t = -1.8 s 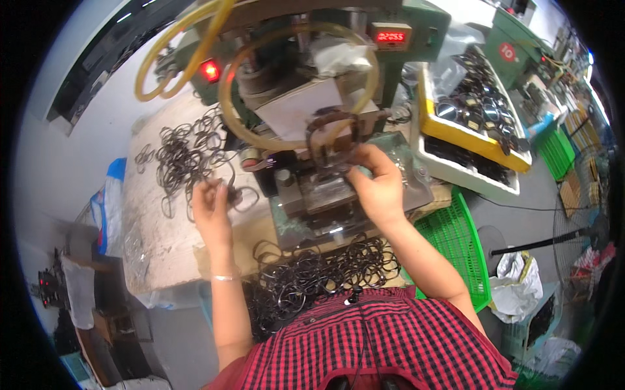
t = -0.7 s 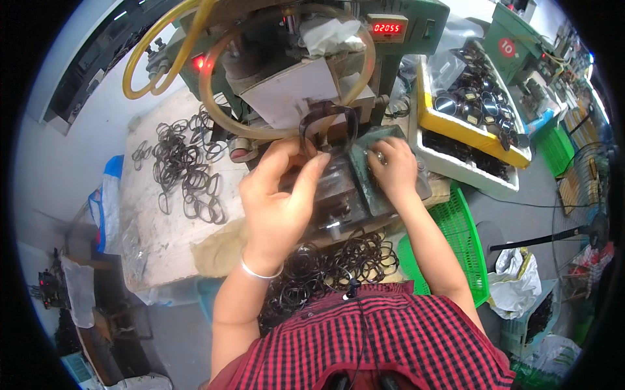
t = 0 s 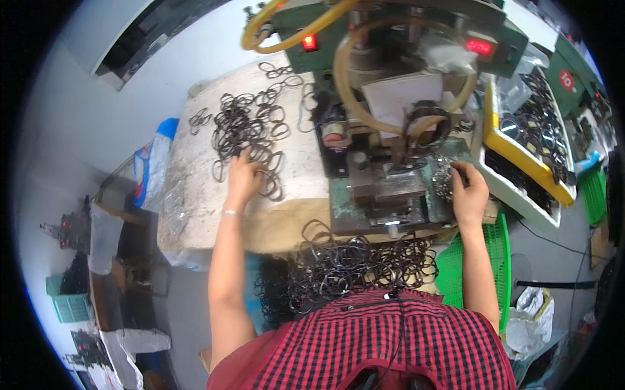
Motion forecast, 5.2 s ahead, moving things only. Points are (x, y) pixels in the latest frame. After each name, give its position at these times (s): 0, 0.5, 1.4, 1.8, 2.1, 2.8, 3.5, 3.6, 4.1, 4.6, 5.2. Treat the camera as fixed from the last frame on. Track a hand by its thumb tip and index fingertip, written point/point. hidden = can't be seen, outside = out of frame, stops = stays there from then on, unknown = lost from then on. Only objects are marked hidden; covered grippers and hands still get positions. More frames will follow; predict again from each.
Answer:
dark eyeglass frame: hidden (274, 158) (396, 142) (400, 132) (421, 137) (421, 137) hidden hidden hidden hidden hidden
dark eyeglass frame: hidden hidden hidden hidden hidden (271, 175) (261, 158) (258, 157) (412, 132) (423, 133) (423, 133)
left hand: (256, 174)/(262, 168) (273, 154)/(271, 151) (397, 166)/(390, 158) (398, 165)/(391, 151) (215, 176)/(207, 169) (285, 177)/(285, 175) (251, 155)/(247, 149) (254, 161)/(244, 150) (404, 159)/(393, 147) (383, 189)/(377, 173) (273, 148)/(273, 147)
right hand: (456, 173)/(457, 167) (429, 168)/(430, 157) (447, 175)/(451, 167) (436, 159)/(438, 155) (474, 178)/(470, 171) (468, 193)/(467, 186) (402, 168)/(410, 132) (406, 179)/(414, 136) (451, 173)/(459, 169) (448, 164)/(450, 159) (455, 175)/(455, 166)

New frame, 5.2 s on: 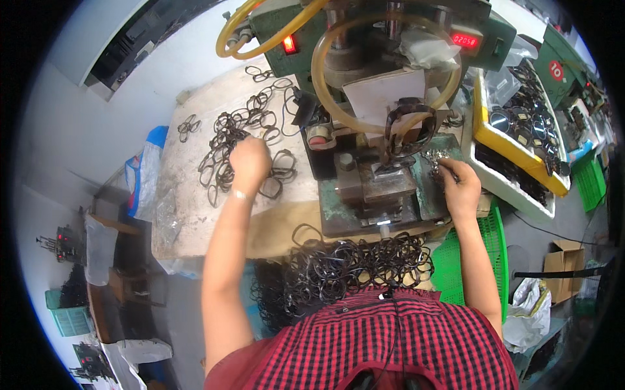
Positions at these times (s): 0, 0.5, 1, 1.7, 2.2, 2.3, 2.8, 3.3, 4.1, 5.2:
dark eyeglass frame: hidden hidden (210, 113) (405, 129) (407, 132) (407, 132) (407, 132) (401, 131) hidden hidden
dark eyeglass frame: hidden hidden hidden hidden hidden hidden hidden (278, 169) (384, 140) (381, 128)
left hand: (259, 153)/(260, 153) (258, 170)/(256, 171) (209, 108)/(205, 95) (393, 157)/(381, 145) (276, 157)/(273, 148) (271, 155)/(282, 145) (271, 158)/(272, 155) (272, 164)/(267, 163) (382, 166)/(370, 149) (260, 185)/(261, 179)
right hand: (445, 170)/(444, 162) (413, 163)/(412, 148) (390, 161)/(399, 133) (442, 166)/(448, 165) (456, 174)/(455, 166) (452, 175)/(452, 168) (476, 198)/(477, 192) (400, 162)/(405, 138) (435, 171)/(441, 158) (442, 165)/(440, 158)

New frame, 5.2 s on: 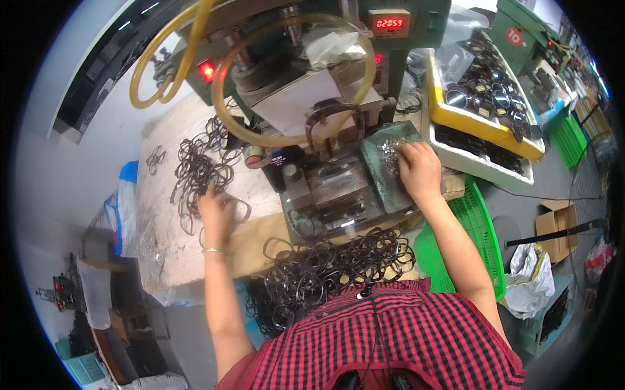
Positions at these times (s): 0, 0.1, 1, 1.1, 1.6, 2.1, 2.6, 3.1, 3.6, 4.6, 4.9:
dark eyeglass frame: (335, 130) (335, 130) (316, 167) hidden hidden hidden hidden hidden hidden hidden hidden
dark eyeglass frame: hidden hidden (214, 180) (197, 181) (335, 139) (342, 134) (342, 134) (342, 134) hidden hidden hidden
dark eyeglass frame: hidden hidden hidden hidden hidden hidden hidden (227, 213) (207, 185) (337, 133) (337, 133)
left hand: (231, 204)/(230, 198) (243, 193)/(241, 191) (205, 179)/(205, 177) (189, 186)/(188, 183) (325, 169)/(316, 162) (275, 183)/(257, 168) (283, 193)/(266, 181) (226, 215)/(223, 217) (202, 193)/(196, 191) (280, 191)/(272, 183) (188, 215)/(186, 212)
right hand: (404, 155)/(400, 148) (413, 162)/(410, 155) (343, 163)/(349, 136) (337, 164)/(345, 134) (399, 162)/(403, 150) (407, 160)/(412, 155) (403, 147)/(406, 144) (383, 168)/(378, 155) (341, 164)/(348, 131) (385, 154)/(388, 151) (421, 155)/(422, 149)

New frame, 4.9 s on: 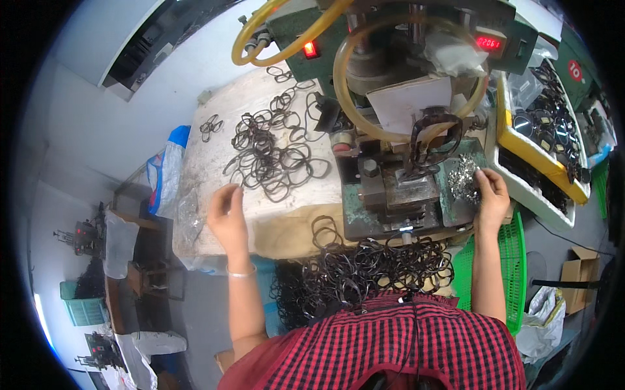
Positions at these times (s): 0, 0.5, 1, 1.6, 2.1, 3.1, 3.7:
dark eyeglass frame: hidden hidden (282, 160) (390, 144) (391, 144) (400, 130) (435, 136)
left hand: (240, 191)/(238, 187) (284, 191)/(289, 186) (283, 166)/(284, 163) (396, 176)/(382, 163) (405, 168)/(393, 155) (408, 160)/(395, 148) (331, 215)/(327, 206)
right hand: (479, 172)/(481, 166) (468, 182)/(467, 174) (424, 169)/(426, 140) (447, 173)/(447, 153) (451, 185)/(456, 181) (477, 162)/(477, 158) (461, 164)/(463, 158)

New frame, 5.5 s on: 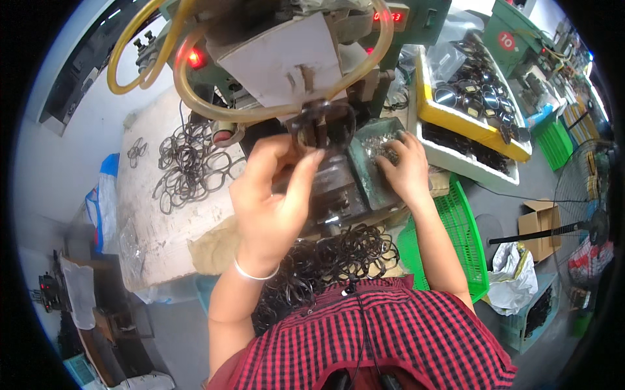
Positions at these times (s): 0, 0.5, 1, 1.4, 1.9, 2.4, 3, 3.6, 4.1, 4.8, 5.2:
dark eyeglass frame: hidden hidden hidden hidden (199, 185) (297, 143) (325, 127) (325, 127) (325, 127) (325, 127) hidden
dark eyeglass frame: hidden hidden hidden (235, 193) (235, 193) (235, 193) (235, 193) (237, 195) (238, 199) (221, 196) (174, 203)
left hand: (312, 162)/(295, 151) (284, 194)/(273, 182) (201, 160)/(200, 157) (208, 180)/(207, 178) (193, 184)/(193, 181) (292, 186)/(275, 162) (298, 181)/(290, 167) (231, 185)/(225, 187) (234, 189)/(227, 192) (212, 187)/(213, 191) (162, 217)/(142, 194)
right hand: (382, 158)/(386, 146) (391, 149)/(390, 144) (384, 152)/(386, 146) (414, 176)/(414, 171) (337, 157)/(342, 131) (368, 161)/(366, 142) (364, 150)/(366, 147) (379, 148)/(380, 143) (382, 172)/(380, 162) (316, 162)/(325, 131) (379, 157)/(381, 142)

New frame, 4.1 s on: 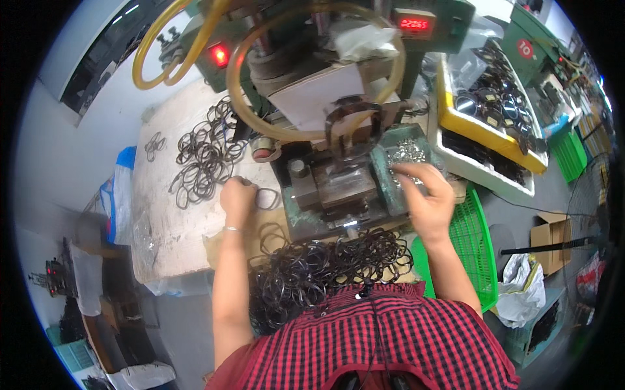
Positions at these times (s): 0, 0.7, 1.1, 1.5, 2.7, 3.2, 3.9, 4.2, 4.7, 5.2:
dark eyeglass frame: (256, 196) (240, 191) (199, 198) (231, 161) (340, 133) (350, 128) (359, 129) (359, 129) (350, 131) (330, 276)
dark eyeglass frame: hidden hidden hidden hidden hidden hidden hidden (223, 166) (243, 177) (306, 169)
left hand: (253, 185)/(246, 188) (231, 182)/(232, 187) (186, 212)/(165, 187) (223, 176)/(208, 161) (340, 163)/(328, 157) (342, 168)/(332, 155) (231, 163)/(240, 156) (222, 173)/(223, 165) (227, 172)/(229, 172) (282, 191)/(270, 179)
right hand: (403, 178)/(402, 167) (341, 164)/(350, 134) (401, 163)/(403, 147) (412, 152)/(414, 150) (380, 137)/(383, 134) (401, 150)/(404, 147) (403, 155)/(405, 152) (442, 188)/(442, 179) (363, 161)/(366, 136) (369, 172)/(366, 147)

